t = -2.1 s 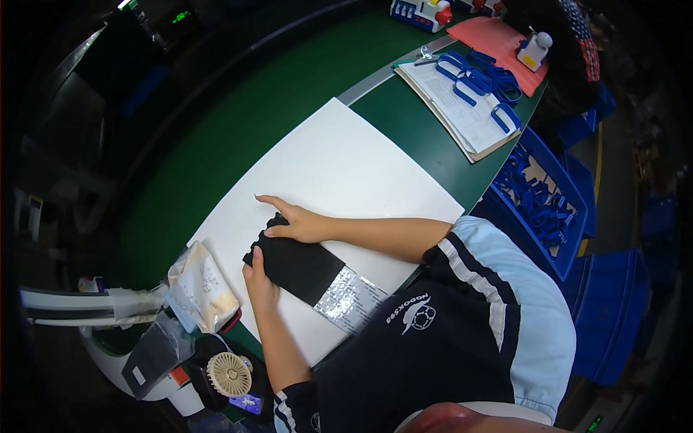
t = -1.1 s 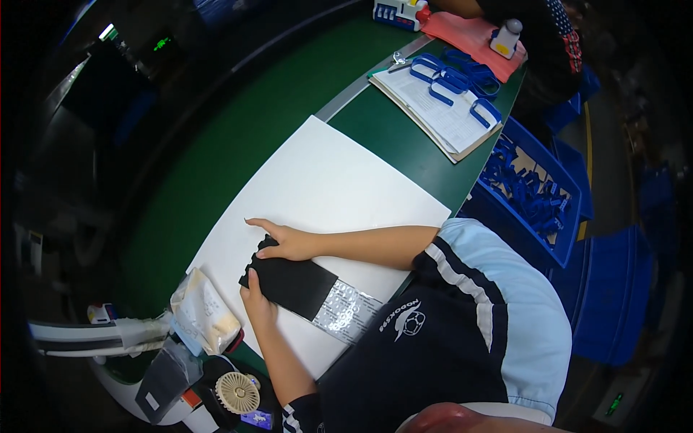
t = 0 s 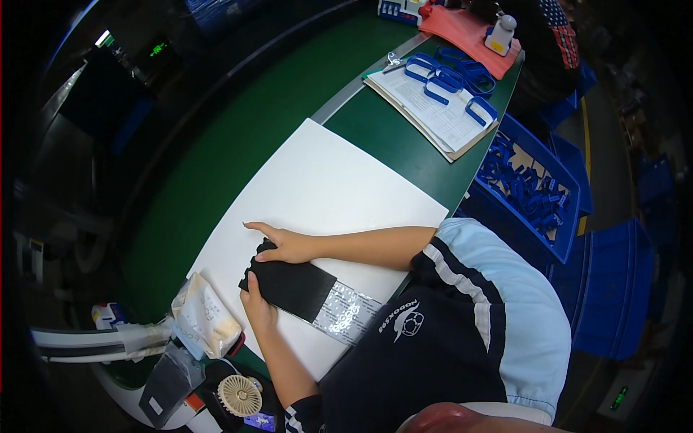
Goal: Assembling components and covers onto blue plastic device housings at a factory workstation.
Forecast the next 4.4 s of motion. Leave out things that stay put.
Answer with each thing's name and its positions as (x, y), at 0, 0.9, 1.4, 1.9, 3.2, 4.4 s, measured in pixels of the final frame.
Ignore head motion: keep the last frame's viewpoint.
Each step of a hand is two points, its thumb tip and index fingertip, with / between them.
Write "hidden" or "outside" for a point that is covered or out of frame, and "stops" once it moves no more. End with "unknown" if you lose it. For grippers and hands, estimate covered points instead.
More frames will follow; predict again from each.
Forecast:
black adhesive pad sheet: (305, 289) (306, 291) (306, 290) (305, 291) (307, 277) (324, 323)
blue and white toy housing: (109, 317) (109, 317) (109, 317) (109, 317) (109, 317) (189, 276)
left hand: (248, 272)/(258, 265) (249, 272)/(258, 264) (249, 272)/(258, 263) (249, 272)/(258, 264) (253, 256)/(263, 249) (293, 310)/(300, 298)

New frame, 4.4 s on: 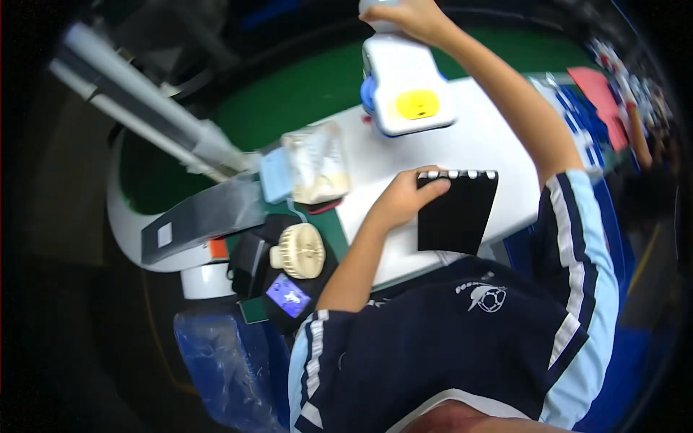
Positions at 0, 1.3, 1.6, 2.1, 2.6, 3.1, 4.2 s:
black adhesive pad sheet: (455, 214) (479, 237) (481, 236) stops
blue and white toy housing: (405, 87) (481, 149) (478, 151) (478, 151) (473, 152) stops
left hand: (442, 185)/(444, 184) (472, 251)/(469, 235) (476, 247)/(468, 234) (477, 245)/(467, 233) (476, 242)/(460, 232) (477, 240)/(459, 231) (481, 239)/(462, 234)
right hand: (369, 20)/(373, 15) (530, 178)/(529, 178) (521, 186)/(521, 188) (517, 187)/(524, 186) (504, 227)/(504, 208) (510, 221)/(511, 212) (488, 96)/(488, 96)

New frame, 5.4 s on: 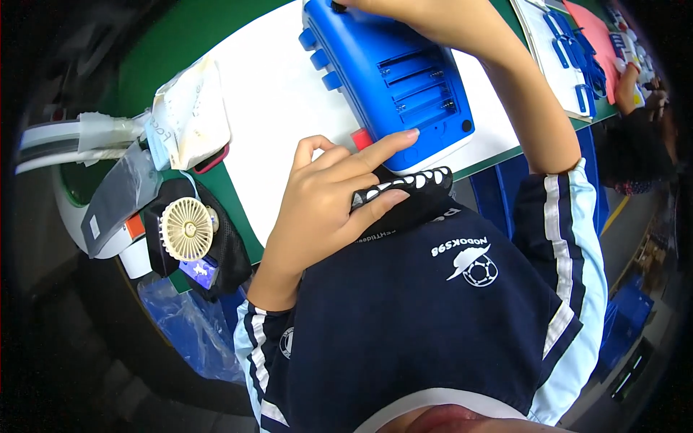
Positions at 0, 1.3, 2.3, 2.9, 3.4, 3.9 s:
blue and white toy housing: (390, 76) (376, 68) (385, 68) (383, 69) (384, 67) (381, 74)
small round black foot pad: (339, 6) (327, 5) outside outside (323, 1) (321, 8)
small round black foot pad: hidden hidden (417, 149) (410, 153) (401, 152) (402, 157)
left hand: (394, 199)/(360, 199) (386, 190)/(393, 150) (388, 195)/(374, 182) (389, 193)/(380, 178) (377, 194)/(358, 194) (381, 197)/(363, 195)
right hand: (357, 10)/outside (399, 91)/(405, 72) (426, 151)/(436, 145) (425, 149)/(441, 137) (469, 103)/(443, 73) (455, 121)/(435, 80)

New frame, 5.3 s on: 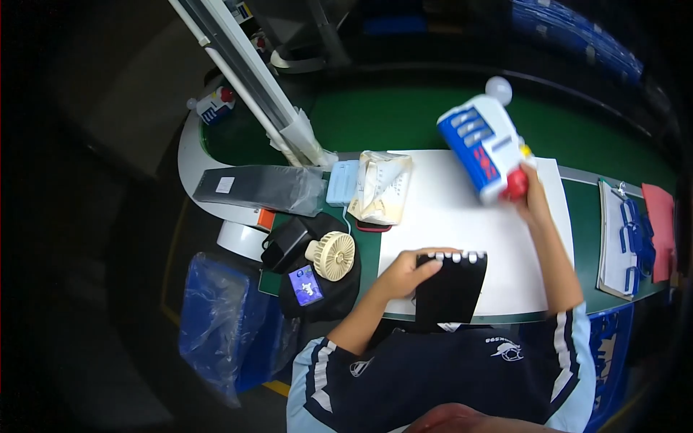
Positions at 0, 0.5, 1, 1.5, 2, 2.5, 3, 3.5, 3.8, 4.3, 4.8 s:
black adhesive pad sheet: (448, 290) (459, 248) (458, 240) (457, 247) stops
blue and white toy housing: (485, 146) (504, 105) hidden hidden hidden hidden hidden hidden hidden hidden hidden
left hand: (443, 264)/(455, 252) (441, 198)/(449, 206) (446, 187)/(449, 196) (450, 197)/(449, 199) stops
right hand: (524, 163)/(516, 163) (497, 112)/(529, 114) (479, 190)/(478, 180) (475, 199)/(474, 187) stops

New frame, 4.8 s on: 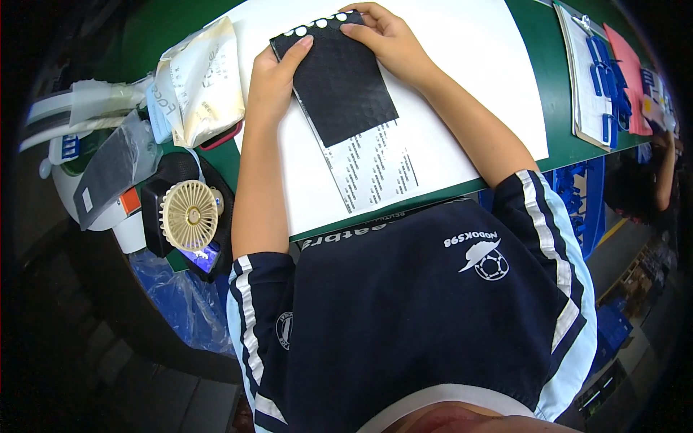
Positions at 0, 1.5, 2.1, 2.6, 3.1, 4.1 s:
black adhesive pad sheet: (346, 101) (346, 100) (346, 100) (347, 102) (354, 99) (384, 141)

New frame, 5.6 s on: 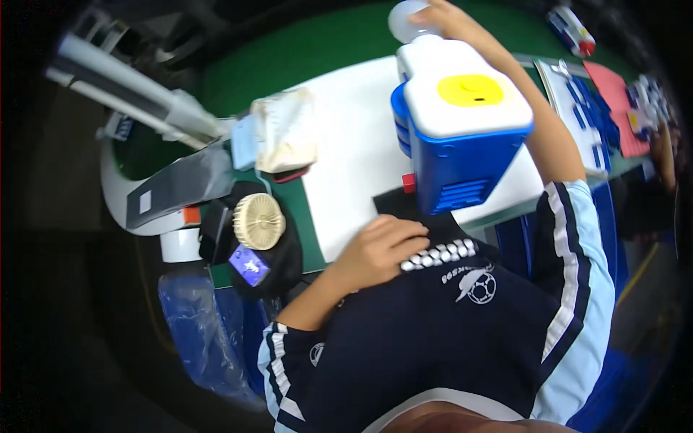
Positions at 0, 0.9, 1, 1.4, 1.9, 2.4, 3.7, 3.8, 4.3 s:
black adhesive pad sheet: (424, 229) (444, 189) (435, 188) (445, 187) (451, 184) (445, 192) (440, 194) (441, 192) (447, 194)
blue and white toy housing: (460, 128) (426, 106) (415, 107) (435, 106) (438, 111) (438, 112) (432, 103) (435, 102) (440, 103)
small round black foot pad: hidden hidden hidden hidden hidden hidden hidden (472, 166) (450, 49)
left hand: (411, 254)/(424, 241) (440, 174)/(436, 140) (437, 175)/(433, 141) (440, 171)/(432, 153) (438, 175)/(431, 174) (434, 168)/(428, 174) (440, 172)/(444, 143) (441, 170)/(446, 141) (442, 168)/(448, 135)
right hand: outside (447, 71)/(446, 62) (456, 78)/(455, 69) (478, 178)/(488, 153) (495, 163)/(503, 154) (492, 153)/(491, 148) (472, 170)/(480, 163) (476, 170)/(484, 162) (453, 47)/(450, 48)

